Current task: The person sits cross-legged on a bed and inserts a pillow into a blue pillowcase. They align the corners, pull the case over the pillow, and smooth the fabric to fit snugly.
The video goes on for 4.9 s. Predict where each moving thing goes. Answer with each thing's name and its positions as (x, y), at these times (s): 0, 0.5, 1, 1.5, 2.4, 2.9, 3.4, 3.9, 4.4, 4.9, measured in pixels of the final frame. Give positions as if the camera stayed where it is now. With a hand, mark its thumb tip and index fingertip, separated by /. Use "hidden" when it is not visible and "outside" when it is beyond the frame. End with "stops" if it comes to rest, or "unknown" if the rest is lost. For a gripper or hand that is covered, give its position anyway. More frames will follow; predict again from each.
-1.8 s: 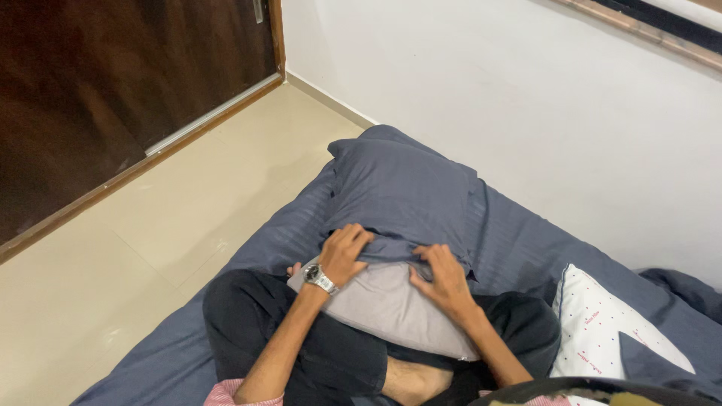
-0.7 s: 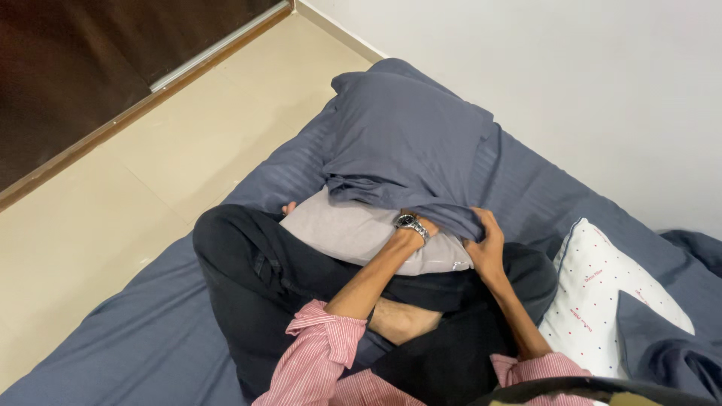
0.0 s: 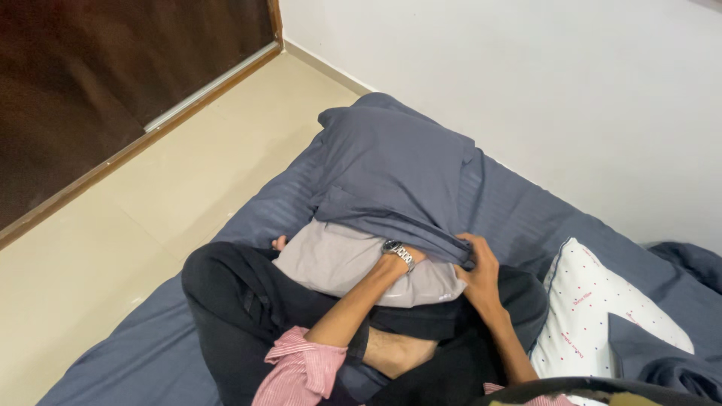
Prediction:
blue pillowcase with logo: (395, 178) (395, 173) (383, 166) (372, 166) (384, 171) (388, 180) (401, 170) (405, 169) (395, 162) (396, 171)
light grey pillow: (355, 263) (369, 266) (376, 259) (367, 259) (364, 269) (373, 284) (384, 271) (395, 269) (376, 250) (392, 267)
left hand: (441, 239)/(428, 236) (355, 222)/(354, 214) (330, 208)/(329, 199) (322, 211)/(320, 209) (332, 223)/(331, 215) (391, 269)/(385, 242) (445, 229)/(470, 223) (466, 245)/(457, 224) (440, 221)/(430, 208) (444, 249)/(433, 240)
right hand: (450, 257)/(460, 237) (358, 267)/(352, 245) (317, 212)/(326, 194) (344, 203)/(355, 188) (347, 224)/(357, 208) (429, 262)/(440, 237) (480, 227)/(477, 199) (472, 231)/(479, 212) (456, 243)/(467, 230) (467, 241)/(479, 217)

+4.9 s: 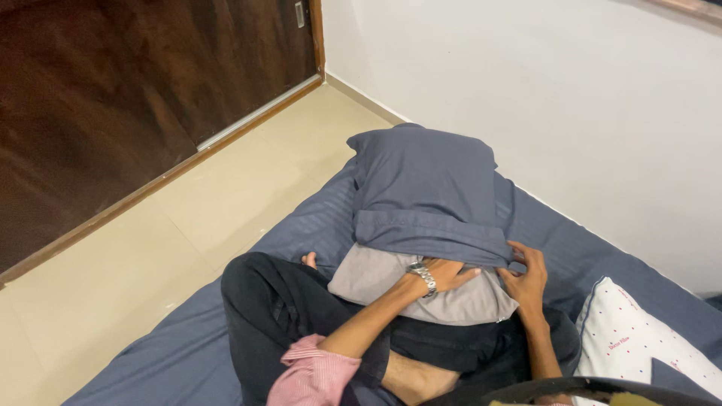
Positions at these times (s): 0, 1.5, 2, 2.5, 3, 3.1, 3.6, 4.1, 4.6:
blue pillowcase with logo: (426, 194) (419, 180) (420, 177) (418, 174) (420, 184) (420, 184) (426, 184) (428, 175) (429, 184)
light grey pillow: (420, 288) (433, 275) (438, 272) (442, 269) (442, 283) (446, 282) (435, 278) (438, 253) (415, 265)
left hand: (473, 273)/(461, 263) (377, 222)/(379, 211) (350, 212)/(355, 202) (380, 225)/(379, 222) (375, 263)/(365, 229) (375, 256)/(366, 226) (363, 237)/(362, 221) (374, 236)/(362, 223) (455, 270)/(461, 252)
right hand: (497, 266)/(510, 242) (367, 251)/(386, 223) (403, 241)/(406, 233) (399, 225)/(403, 216) (378, 263)/(385, 250) (392, 278)/(386, 259) (478, 272)/(485, 242) (470, 247)/(479, 238) (490, 256)/(498, 247)

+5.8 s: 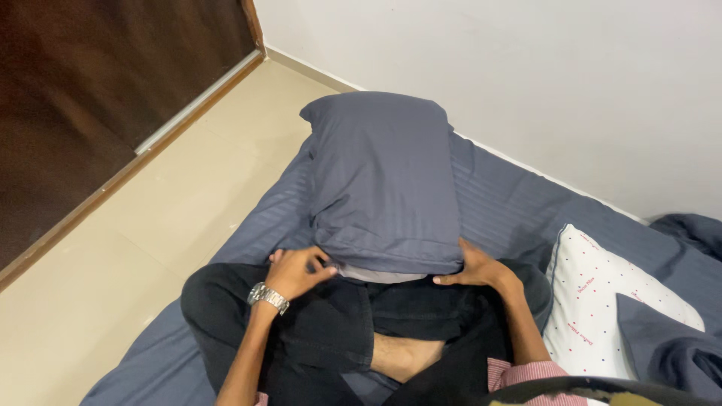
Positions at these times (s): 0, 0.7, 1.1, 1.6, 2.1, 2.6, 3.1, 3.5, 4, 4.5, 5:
blue pillowcase with logo: (384, 183) (409, 75) (376, 140) (379, 142) (378, 143) (375, 143) (377, 144) (376, 153) (375, 159) (379, 165) (381, 170)
light grey pillow: (381, 275) (376, 186) (375, 225) (376, 225) (380, 227) (374, 233) (373, 233) (375, 246) (368, 258) (373, 263) hidden
left hand: (334, 279)/(326, 261) (432, 176)/(438, 106) (350, 224)/(343, 187) (327, 207)/(326, 186) (321, 214)/(324, 194) (335, 210)/(332, 200) (341, 219)/(339, 212) (336, 246)/(337, 240) (329, 236)/(334, 227) (317, 208)/(313, 205) (313, 218)/(307, 207)
right hand: (439, 274)/(449, 233) (364, 231)/(330, 246) (387, 250)/(389, 251) (432, 202)/(436, 194) (442, 212)/(442, 210) (449, 223)/(446, 223) (421, 226)/(421, 214) (424, 243)/(421, 234) (419, 269)/(419, 262) (430, 213)/(435, 208) (434, 224)/(442, 215)

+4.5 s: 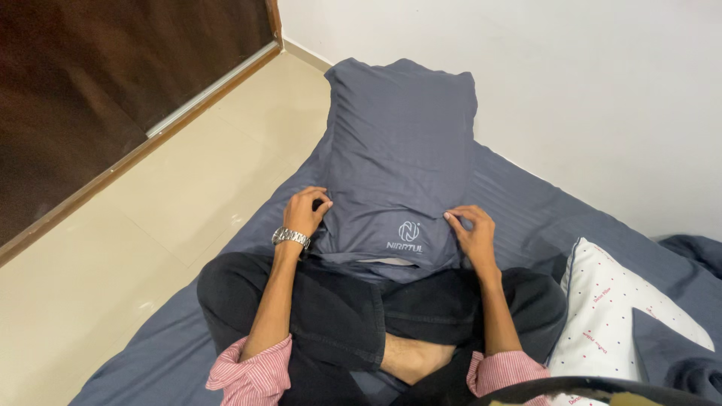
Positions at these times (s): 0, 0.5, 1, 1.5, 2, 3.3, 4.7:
blue pillowcase with logo: (397, 162) (397, 168) (392, 169) (391, 174) (396, 177) (392, 175) (397, 213)
left hand: (331, 203)/(327, 200) (325, 213)/(320, 201) (312, 217)/(307, 210) (320, 213)/(311, 224) (330, 211)/(321, 216) (332, 164)/(334, 160) (328, 181)/(331, 170)
right hand: (446, 214)/(451, 209) (448, 225)/(457, 216) (462, 248)/(461, 248) (457, 240)/(456, 241) (469, 235)/(469, 235) (452, 166)/(453, 161) (484, 192)/(484, 189)

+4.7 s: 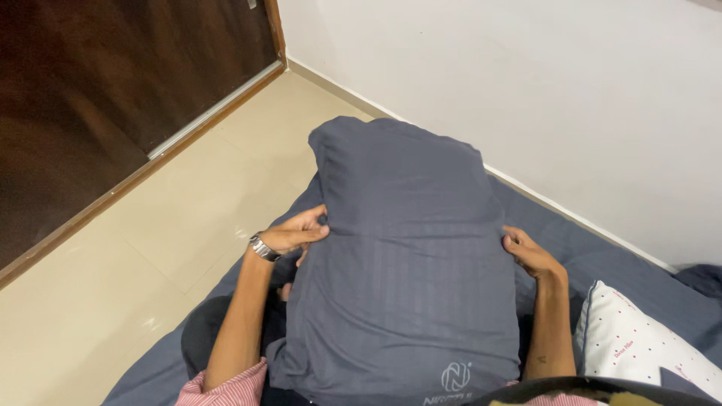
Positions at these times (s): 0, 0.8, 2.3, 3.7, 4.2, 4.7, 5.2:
blue pillowcase with logo: (404, 257) (396, 272) (404, 272) (395, 263) (400, 269) (407, 273) (403, 257)
left hand: (328, 228)/(333, 212) (355, 219)/(352, 212) (336, 190)/(323, 190) (375, 195)/(367, 165) (376, 198)/(351, 175) (390, 164)/(378, 149) (393, 165)/(388, 154)
right hand: (499, 234)/(498, 227) (464, 219)/(463, 214) (469, 208)/(458, 198) (401, 170)/(406, 151) (412, 178)/(421, 159) (411, 186)/(414, 166) (412, 167)/(418, 152)

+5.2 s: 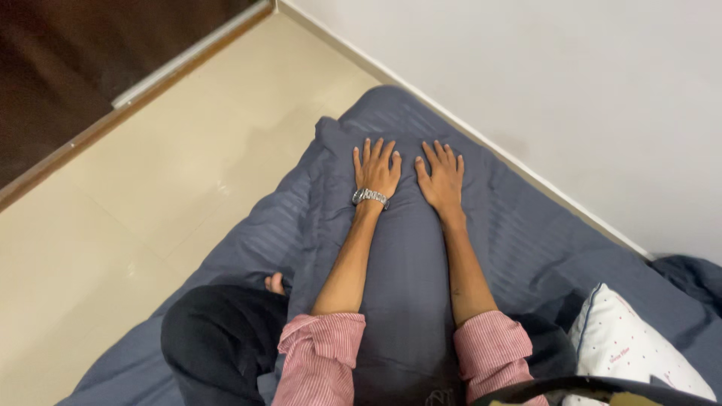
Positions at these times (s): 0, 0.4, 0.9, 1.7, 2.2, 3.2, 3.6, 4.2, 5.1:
blue pillowcase with logo: (400, 262) (410, 259) (404, 259) (405, 249) (401, 248) (399, 297) (401, 292) (401, 271) (388, 224)
left hand: (396, 155)/(391, 141) (394, 153)/(392, 143) (395, 154)/(401, 143) (379, 145)/(378, 125) (395, 152)/(389, 139) (393, 251)/(394, 220) (346, 225)/(345, 203) (327, 217)/(315, 181) (375, 259)/(374, 235)
right hand: (419, 160)/(427, 142) (453, 159)/(453, 148) (404, 157)/(410, 136) (449, 146)/(456, 127) (409, 154)/(412, 137) (395, 249)/(397, 218) (469, 237)/(474, 214) (493, 213)/(493, 202) (430, 311)/(434, 297)

